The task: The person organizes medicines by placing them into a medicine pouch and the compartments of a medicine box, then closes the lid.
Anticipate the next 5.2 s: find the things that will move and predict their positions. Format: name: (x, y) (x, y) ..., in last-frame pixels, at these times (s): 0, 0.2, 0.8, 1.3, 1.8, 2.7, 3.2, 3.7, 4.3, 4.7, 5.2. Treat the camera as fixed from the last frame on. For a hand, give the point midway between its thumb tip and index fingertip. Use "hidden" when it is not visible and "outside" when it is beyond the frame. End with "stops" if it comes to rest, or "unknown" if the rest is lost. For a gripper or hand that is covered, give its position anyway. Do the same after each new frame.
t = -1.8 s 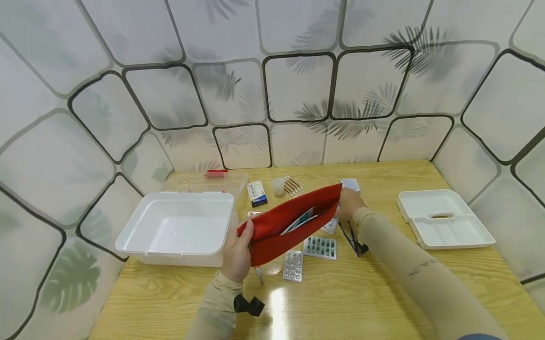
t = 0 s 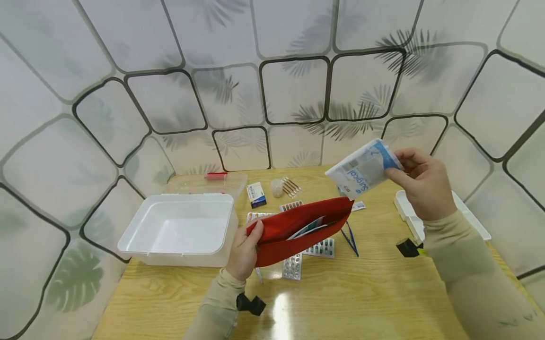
red fabric medicine pouch: (296, 232) (297, 233) (296, 234) (295, 233) (294, 232) (303, 227) (306, 224) (306, 224) (307, 225) (302, 234) (309, 236)
white and blue flat packet: (363, 170) (353, 182) (334, 203) (323, 214) (318, 217) (302, 238) (300, 243) stops
left hand: (269, 218) (269, 218) (269, 219) (274, 219) (271, 218) (281, 218) (284, 219) (281, 218) (281, 219) (272, 218) (268, 215)
right hand: (386, 165) (375, 177) (348, 199) (338, 212) (333, 213) (302, 239) (296, 247) (305, 238) (301, 241) (340, 200) (345, 203)

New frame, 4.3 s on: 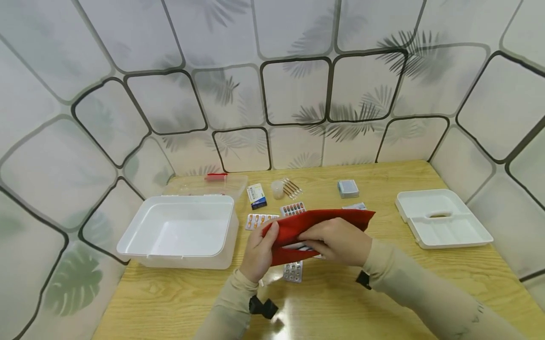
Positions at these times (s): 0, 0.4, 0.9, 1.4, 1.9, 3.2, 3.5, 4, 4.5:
red fabric medicine pouch: (308, 227) (304, 236) (310, 238) (314, 233) (300, 227) (256, 189) (262, 194) (263, 197) (275, 205)
blister pack of green capsules: (322, 251) (322, 251) (322, 251) (322, 251) (322, 251) (322, 251) (316, 246) (315, 246) (325, 237)
left hand: (283, 221) (273, 220) (269, 217) (279, 223) (263, 215) (229, 192) (232, 195) (234, 199) (243, 205)
right hand: (303, 243) (341, 202) (346, 205) (350, 200) (341, 201) (322, 227) (320, 244) (322, 248) (331, 231)

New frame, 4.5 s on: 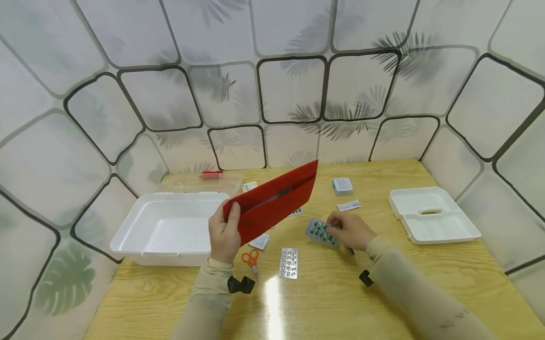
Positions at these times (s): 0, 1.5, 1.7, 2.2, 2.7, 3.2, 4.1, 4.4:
red fabric medicine pouch: (272, 202) (294, 224) (294, 224) (294, 225) (292, 225) (295, 226) stops
blister pack of green capsules: (322, 232) (327, 206) (329, 207) (324, 212) (319, 211) (317, 220) (316, 230) (314, 229)
left hand: (240, 202) (269, 216) (268, 216) (267, 215) (268, 217) (269, 218) (270, 221) (265, 220)
right hand: (326, 228) (335, 207) (339, 205) (338, 214) (331, 211) (328, 219) (327, 228) (326, 225)

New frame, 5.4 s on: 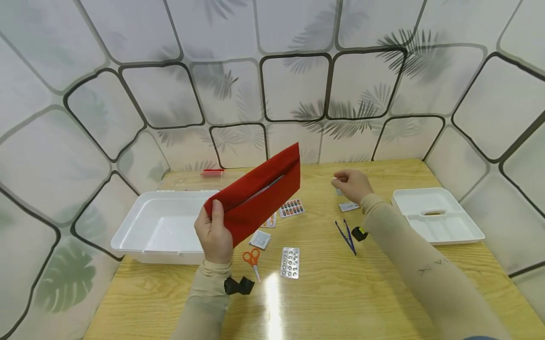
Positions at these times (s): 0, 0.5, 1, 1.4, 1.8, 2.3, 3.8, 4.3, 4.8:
red fabric medicine pouch: (256, 195) (250, 191) (251, 191) (251, 192) (251, 192) (253, 192) (284, 216) (285, 220) (287, 222)
bunch of brown cotton swabs: (290, 185) (290, 185) (290, 185) (293, 183) (293, 181) (302, 175) (365, 167) (349, 178) (346, 182)
left hand: (222, 198) (217, 197) (218, 197) (218, 198) (218, 198) (221, 199) (247, 211) (250, 211) (255, 213)
right hand: (332, 178) (316, 182) (300, 190) (293, 191) (294, 192) (310, 189) (372, 162) (353, 177) (340, 194)

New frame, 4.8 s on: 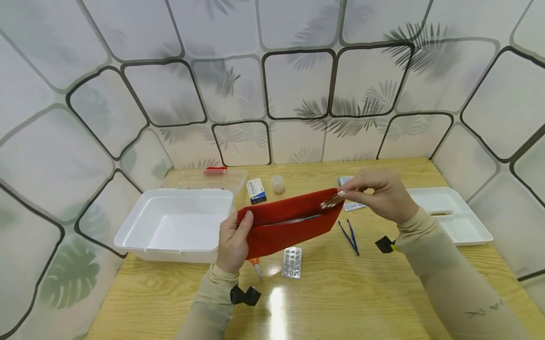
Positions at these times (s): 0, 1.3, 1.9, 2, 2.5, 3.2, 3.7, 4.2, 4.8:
red fabric medicine pouch: (288, 223) (286, 223) (287, 224) (288, 227) (288, 227) (277, 213) (255, 194) stops
bunch of brown cotton swabs: (333, 200) (325, 208) (322, 215) (321, 217) (318, 221) (308, 198) (284, 172) stops
left hand: (255, 213) (254, 214) (256, 215) (257, 215) (258, 216) (240, 207) (218, 194) stops
right hand: (342, 195) (333, 205) (325, 214) (324, 217) (321, 220) (330, 201) (329, 197) (312, 197) (302, 200)

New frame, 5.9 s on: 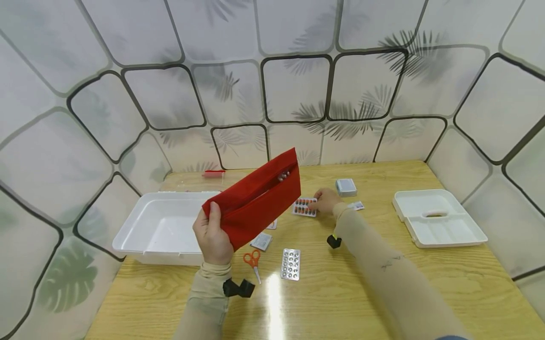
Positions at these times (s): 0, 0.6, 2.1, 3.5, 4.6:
red fabric medicine pouch: (256, 199) (263, 205) (294, 225) (295, 230) (281, 214)
blister pack of red capsules: (305, 207) (339, 185) (327, 213) (317, 226) (300, 203)
left hand: (220, 199) (229, 201) (267, 216) (267, 218) (246, 210)
right hand: (312, 202) (346, 183) (335, 207) (325, 222) (341, 208)

